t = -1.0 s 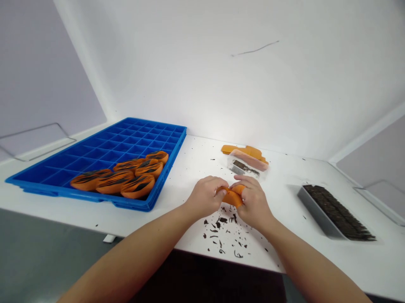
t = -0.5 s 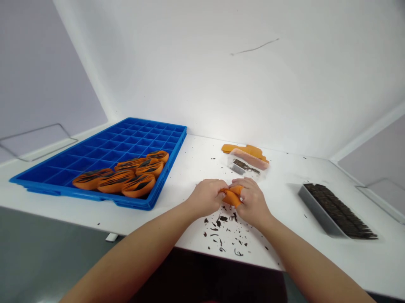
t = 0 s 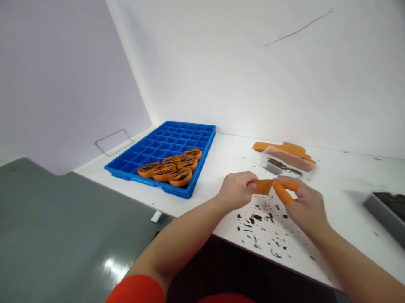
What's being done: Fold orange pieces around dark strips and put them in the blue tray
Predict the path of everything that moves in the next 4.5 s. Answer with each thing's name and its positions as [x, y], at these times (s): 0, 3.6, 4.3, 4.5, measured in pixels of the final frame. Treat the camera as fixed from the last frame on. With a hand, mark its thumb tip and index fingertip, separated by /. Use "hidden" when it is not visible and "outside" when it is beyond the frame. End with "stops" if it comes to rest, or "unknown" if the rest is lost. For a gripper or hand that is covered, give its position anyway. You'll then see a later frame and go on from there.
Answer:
orange piece: [262, 187] [148, 174] hidden hidden
left hand: [252, 183]/[257, 183] [160, 158]/[157, 167] unknown

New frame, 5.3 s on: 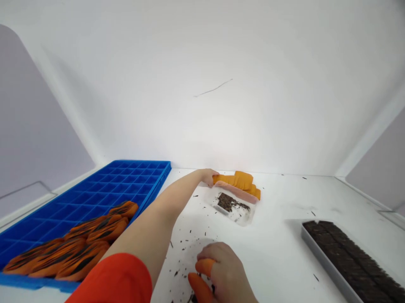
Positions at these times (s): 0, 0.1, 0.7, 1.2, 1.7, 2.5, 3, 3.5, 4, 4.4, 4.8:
orange piece: [221, 178] [222, 178] [214, 173] [204, 170] [207, 238] [204, 242] [200, 240] [212, 247] [208, 250] [205, 253] [202, 260]
left hand: [211, 186]/[220, 175] [212, 187]/[221, 176] [210, 180]/[213, 171] [207, 182]/[206, 174] [198, 235]/[212, 241] [196, 224]/[206, 248] [196, 224]/[202, 244] [182, 211]/[197, 245] [196, 266]/[202, 243] [196, 268]/[200, 255] [195, 277]/[193, 274]
right hand: [197, 274]/[199, 275] [197, 273]/[198, 275] [199, 268]/[200, 268] [214, 242]/[217, 229] [212, 241]/[219, 219] [210, 244]/[217, 230] [202, 266]/[202, 239] [215, 250]/[215, 253] [210, 255]/[215, 258] [208, 259]/[214, 263] [207, 266]/[217, 274]

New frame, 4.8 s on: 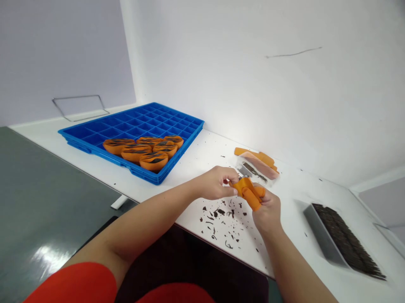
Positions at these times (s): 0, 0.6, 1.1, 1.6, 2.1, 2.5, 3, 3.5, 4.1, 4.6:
orange piece: [242, 186] [235, 181] [236, 184] [237, 183] [237, 184] [237, 183] [236, 184] [236, 183] stops
dark strip: hidden hidden hidden hidden hidden [250, 176] [244, 181] [242, 177] [241, 177] [236, 175]
left hand: [237, 192]/[235, 190] [226, 181]/[226, 184] [223, 188]/[227, 189] [222, 188]/[226, 188] [223, 187]/[227, 189] [225, 186]/[229, 188] [226, 187]/[230, 188] [224, 186]/[232, 184] [224, 183]/[235, 168] [225, 181]/[234, 167]
right hand: [244, 191]/[247, 199] [264, 180]/[268, 172] [257, 168]/[247, 161] [254, 167]/[247, 164] unknown

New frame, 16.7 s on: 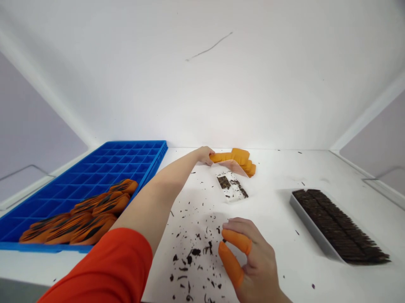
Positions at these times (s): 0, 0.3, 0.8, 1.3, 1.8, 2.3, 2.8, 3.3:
orange piece: [218, 157] [218, 157] [212, 153] [207, 144] [191, 236] [187, 220] [182, 241] [182, 254]
left hand: [212, 165]/[215, 155] [212, 165]/[215, 154] [211, 161]/[211, 150] [211, 149]/[208, 145] [198, 204]/[216, 217] [180, 203]/[201, 209] [189, 220]/[195, 226] [192, 226]/[202, 222]
right hand: [226, 242]/[224, 234] [226, 244]/[224, 234] [226, 244]/[227, 233] [227, 242]/[227, 235] [215, 217]/[224, 198] [208, 209]/[214, 213] [207, 223]/[211, 213] [203, 229]/[206, 231]

